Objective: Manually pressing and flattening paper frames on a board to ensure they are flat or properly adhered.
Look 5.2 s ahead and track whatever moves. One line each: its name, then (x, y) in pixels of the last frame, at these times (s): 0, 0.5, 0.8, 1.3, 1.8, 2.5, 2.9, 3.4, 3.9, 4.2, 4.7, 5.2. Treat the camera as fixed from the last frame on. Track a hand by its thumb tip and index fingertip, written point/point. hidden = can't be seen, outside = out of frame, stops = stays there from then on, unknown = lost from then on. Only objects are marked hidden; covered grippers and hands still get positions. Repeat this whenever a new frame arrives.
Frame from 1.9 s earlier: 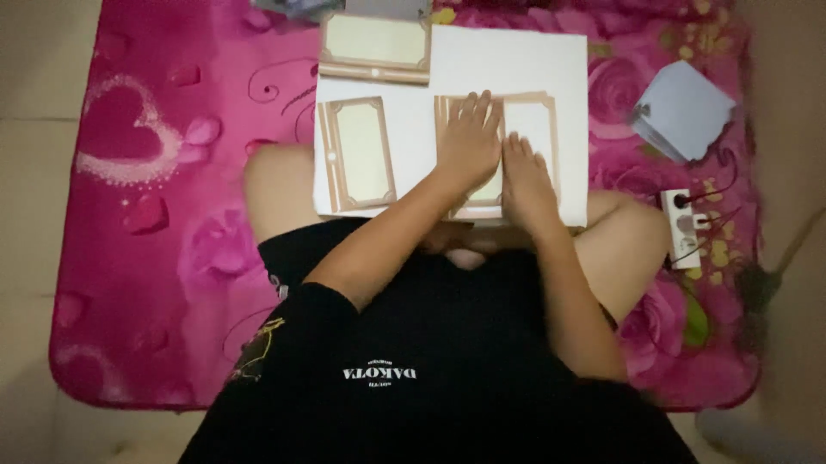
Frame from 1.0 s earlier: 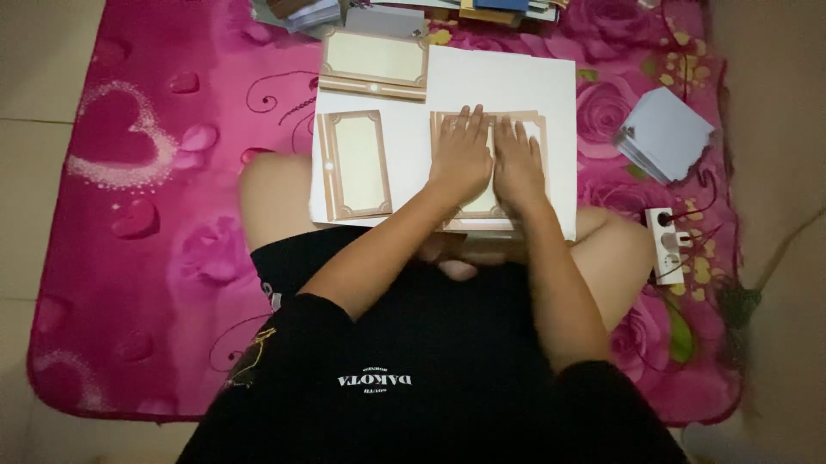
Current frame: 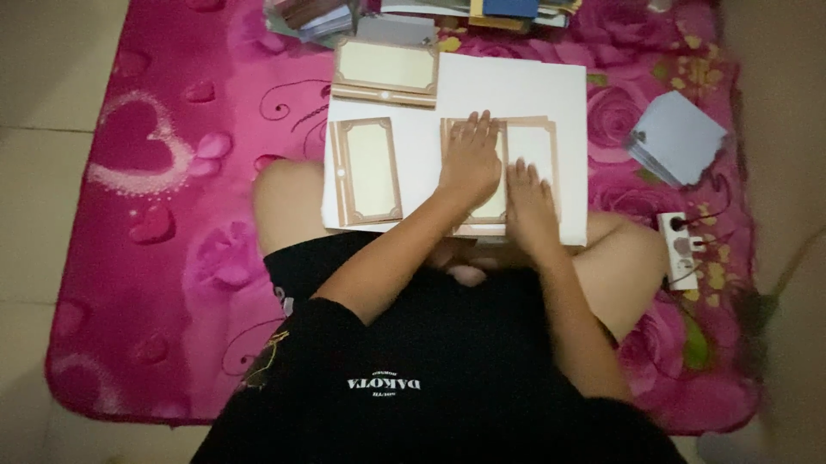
right hand: (514, 200)/(510, 167) (510, 156)/(506, 126) (511, 209)/(509, 176) (511, 179)/(506, 149) (508, 159)/(505, 125) (509, 156)/(506, 123) (510, 182)/(509, 154) (511, 199)/(508, 168) (507, 173)/(507, 141) (505, 191)/(507, 160) (510, 212)/(502, 177) (510, 173)/(509, 142)

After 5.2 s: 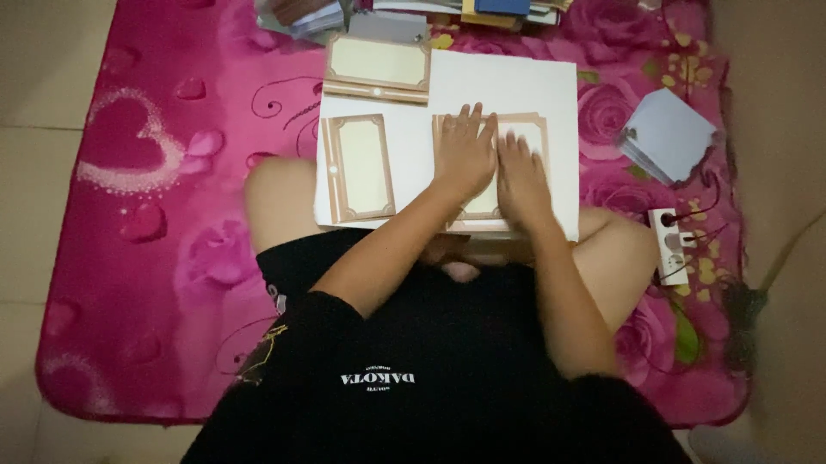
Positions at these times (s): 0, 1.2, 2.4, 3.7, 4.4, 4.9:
right hand: (502, 168)/(500, 138) (502, 149)/(500, 122) (503, 154)/(500, 124) (500, 160)/(502, 132) (499, 158)/(498, 129) (501, 188)/(503, 157)

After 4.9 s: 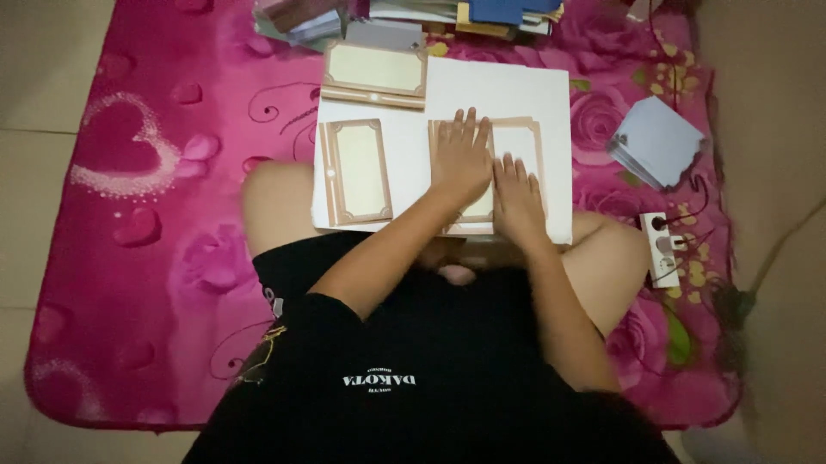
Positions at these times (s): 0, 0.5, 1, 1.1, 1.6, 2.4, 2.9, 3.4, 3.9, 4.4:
right hand: (496, 191)/(497, 161) (499, 199)/(497, 170) (495, 142)/(491, 117) (498, 160)/(494, 133) (496, 153)/(493, 122) (496, 162)/(493, 135) (497, 167)/(495, 140) (496, 165)/(494, 141) (497, 178)/(496, 153) (499, 175)/(496, 149)

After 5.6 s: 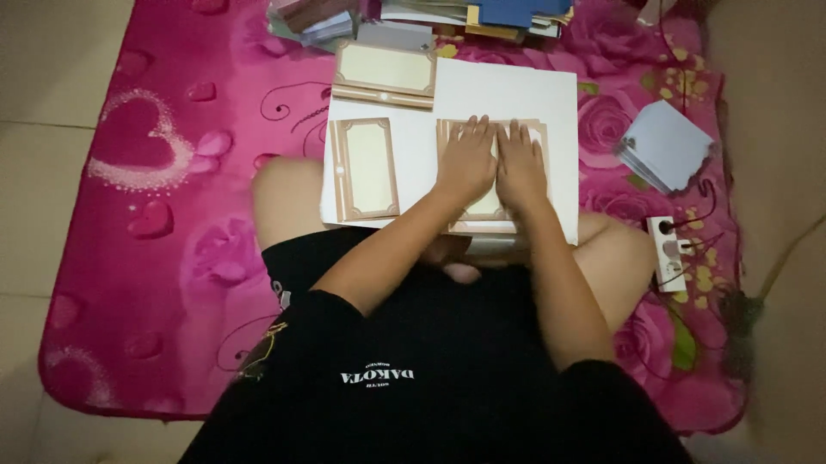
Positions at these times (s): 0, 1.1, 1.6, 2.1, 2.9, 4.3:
folded cream card with brown border: (467, 173) (467, 173) (466, 173) (440, 180) (365, 169) (365, 169)
left hand: (487, 156)/(491, 128) (489, 155)/(492, 128) (493, 192)/(502, 164) (436, 224)/(460, 205) (483, 191)/(496, 169) (465, 160)/(453, 128)
right hand: (500, 155)/(500, 128) (502, 154)/(498, 123) (507, 176)/(504, 156) (509, 180)/(508, 158) (511, 191)/(553, 173) (491, 197)/(498, 173)

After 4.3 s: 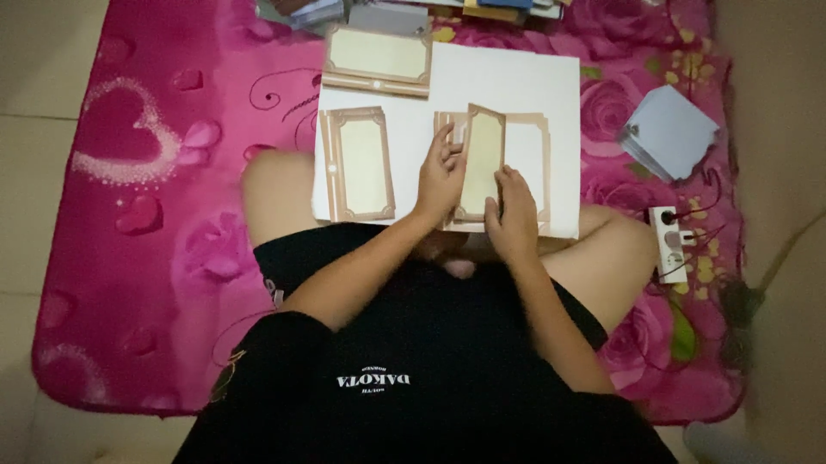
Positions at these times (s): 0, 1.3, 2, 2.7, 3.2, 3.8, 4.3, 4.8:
left hand: (462, 158)/(450, 123) (464, 164)/(450, 125) (491, 166)/(498, 130) (489, 162)/(494, 130) (488, 164)/(492, 131) (489, 164)/(493, 129) (494, 156)/(499, 128) (494, 156)/(500, 127)
right hand: (489, 198)/(497, 172) (491, 203)/(499, 170) (504, 182)/(505, 151) (498, 189)/(502, 161) (497, 171)/(502, 142) (497, 168)/(501, 140) (499, 174)/(502, 142) (501, 160)/(505, 129)

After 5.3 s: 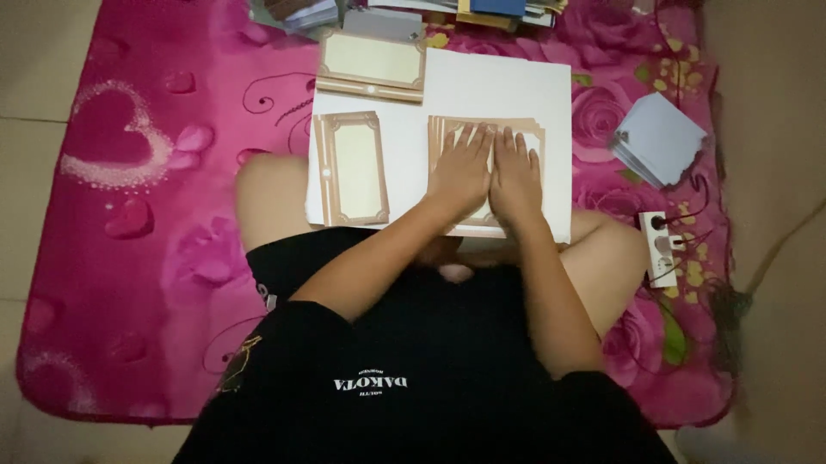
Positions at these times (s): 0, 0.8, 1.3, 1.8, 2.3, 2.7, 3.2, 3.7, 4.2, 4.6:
right hand: (496, 165)/(497, 134) (495, 177)/(499, 148) (496, 167)/(499, 139) (494, 166)/(498, 138) (497, 173)/(499, 142) (495, 187)/(500, 159) (497, 191)/(500, 163) (497, 179)/(498, 150) (496, 168)/(497, 137) (496, 169)/(498, 141)

